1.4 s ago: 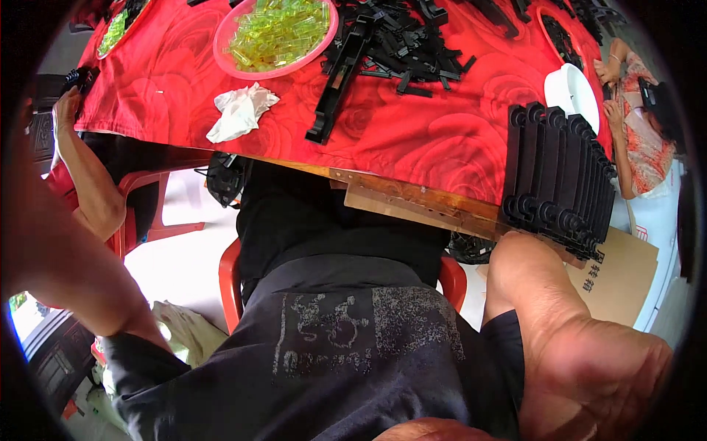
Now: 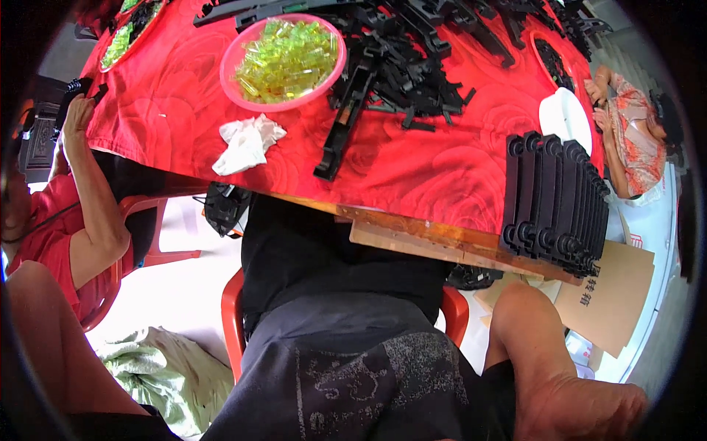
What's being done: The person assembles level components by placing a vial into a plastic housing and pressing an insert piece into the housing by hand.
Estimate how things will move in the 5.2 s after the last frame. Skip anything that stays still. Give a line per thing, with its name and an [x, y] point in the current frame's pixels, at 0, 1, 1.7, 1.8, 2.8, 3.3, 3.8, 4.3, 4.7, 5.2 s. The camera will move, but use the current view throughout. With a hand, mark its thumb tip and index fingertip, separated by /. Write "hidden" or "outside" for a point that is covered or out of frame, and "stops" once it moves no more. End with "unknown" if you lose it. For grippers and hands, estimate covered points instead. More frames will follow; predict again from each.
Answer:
long black plastic level housing: [347, 115] [347, 115] [347, 115] [347, 115] [347, 115] [347, 115] [347, 115] [347, 115] [347, 115] [374, 109]
left hand: [68, 135]/[71, 111] [54, 136]/[50, 112] [91, 136]/[83, 110] [94, 135]/[87, 109] [78, 149]/[69, 118] [60, 172]/[57, 143] [67, 236]/[67, 180] [149, 147]/[182, 126] [341, 141]/[311, 120] [366, 156]/[342, 144]

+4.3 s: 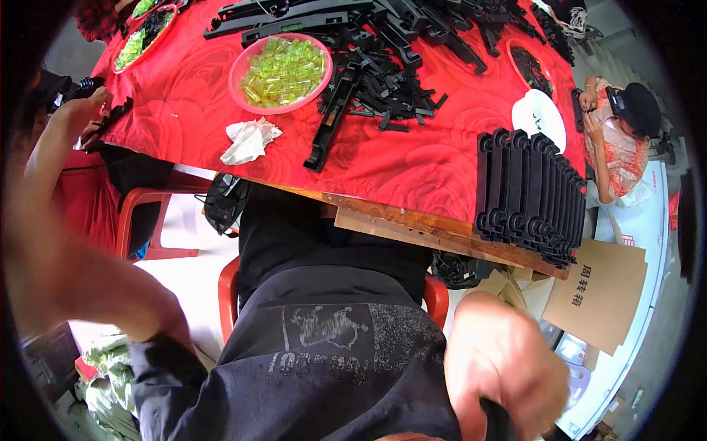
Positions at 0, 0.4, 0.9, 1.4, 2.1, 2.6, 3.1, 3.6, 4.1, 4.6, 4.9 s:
long black plastic level housing: [334, 115] [334, 115] [355, 114] [407, 143] [416, 149] [419, 153] [414, 154] stops
small black plastic insert piece: [362, 114] [362, 114] [362, 114] [362, 114] [362, 114] [362, 122] [362, 130] [368, 137] [373, 137] [404, 153] [403, 162]
left hand: [160, 141]/[190, 125] [326, 142]/[300, 124] [347, 155]/[327, 145] [388, 181]/[387, 150] [392, 194]/[401, 159] [369, 140]/[366, 107] [340, 148]/[354, 119] [354, 140]/[363, 126] [359, 140]/[358, 133] [386, 155]/[393, 147] [392, 165]/[401, 154]
right hand: [471, 434]/[510, 438] [423, 155]/[413, 160] [396, 145]/[387, 135] [424, 143]/[403, 137] [421, 155]/[407, 149] [433, 154]/[419, 145] [428, 155]/[414, 147] [424, 161]/[412, 148] stops

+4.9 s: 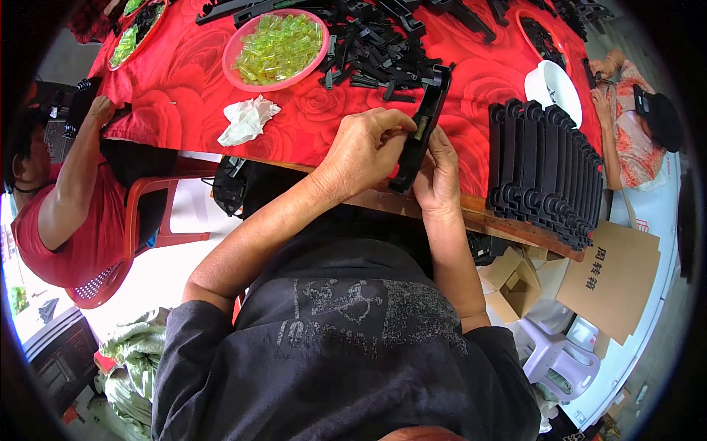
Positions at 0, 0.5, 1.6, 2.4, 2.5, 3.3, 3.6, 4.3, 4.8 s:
left hand: [397, 136]/[407, 124] [402, 148]/[413, 130] [402, 123]/[406, 109] [413, 119]/[414, 112] [412, 119]/[413, 112] [411, 122]/[428, 106] [408, 117]/[424, 105] [410, 130]/[416, 109] [408, 144]/[416, 109]

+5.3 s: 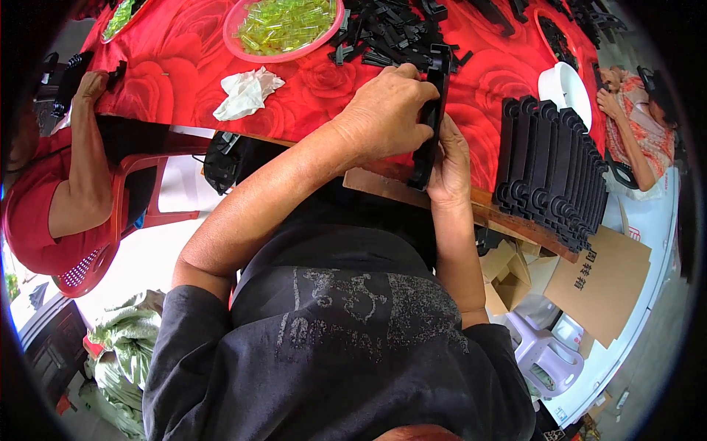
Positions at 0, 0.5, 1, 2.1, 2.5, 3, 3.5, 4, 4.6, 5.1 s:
left hand: [420, 128]/[431, 92] [419, 128]/[430, 96] [419, 126]/[431, 95] [422, 123]/[431, 99] [420, 124]/[429, 100] [429, 125]/[439, 98] [420, 147]/[439, 113] [421, 149]/[439, 111] [418, 143]/[443, 106] [412, 175]/[444, 105]
right hand: [446, 121]/[428, 105] [446, 121]/[430, 107] [445, 121]/[432, 106] [443, 121]/[434, 109] [445, 122]/[434, 109] [451, 121]/[441, 107] stops

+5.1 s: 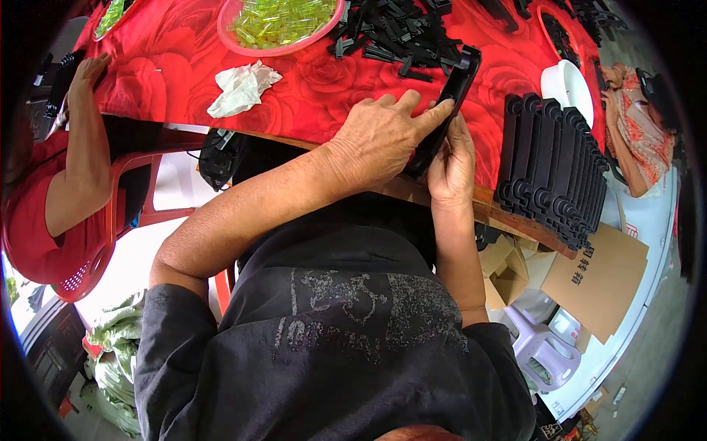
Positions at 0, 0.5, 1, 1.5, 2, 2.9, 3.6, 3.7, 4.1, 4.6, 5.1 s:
left hand: [413, 172]/[448, 101] [416, 152]/[445, 102] [413, 154]/[443, 105] [409, 154]/[447, 95] [403, 165]/[444, 96] [422, 125]/[425, 94] [435, 117]/[421, 101] [436, 117]/[423, 100] [441, 122]/[432, 102] [438, 122]/[432, 102] [443, 111]/[430, 107]

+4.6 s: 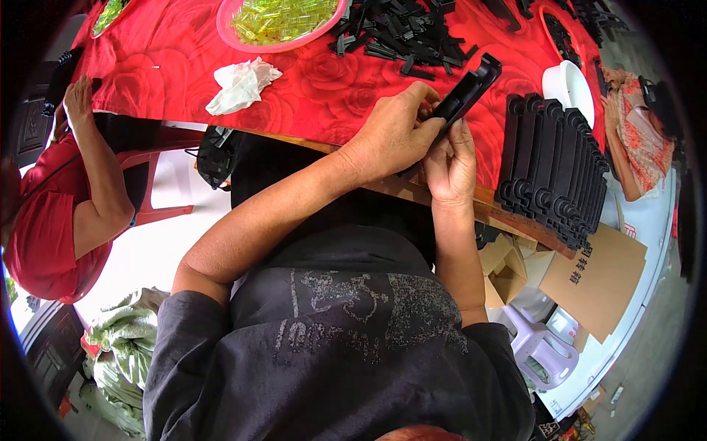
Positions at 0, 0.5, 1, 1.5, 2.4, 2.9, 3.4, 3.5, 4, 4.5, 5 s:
left hand: [440, 121]/[434, 101] [445, 110]/[432, 105] [444, 117]/[430, 110] [447, 108]/[433, 99] [449, 107]/[454, 105] [444, 117]/[447, 100] [434, 127]/[432, 96] [426, 139]/[422, 96] [416, 175]/[432, 134] stops

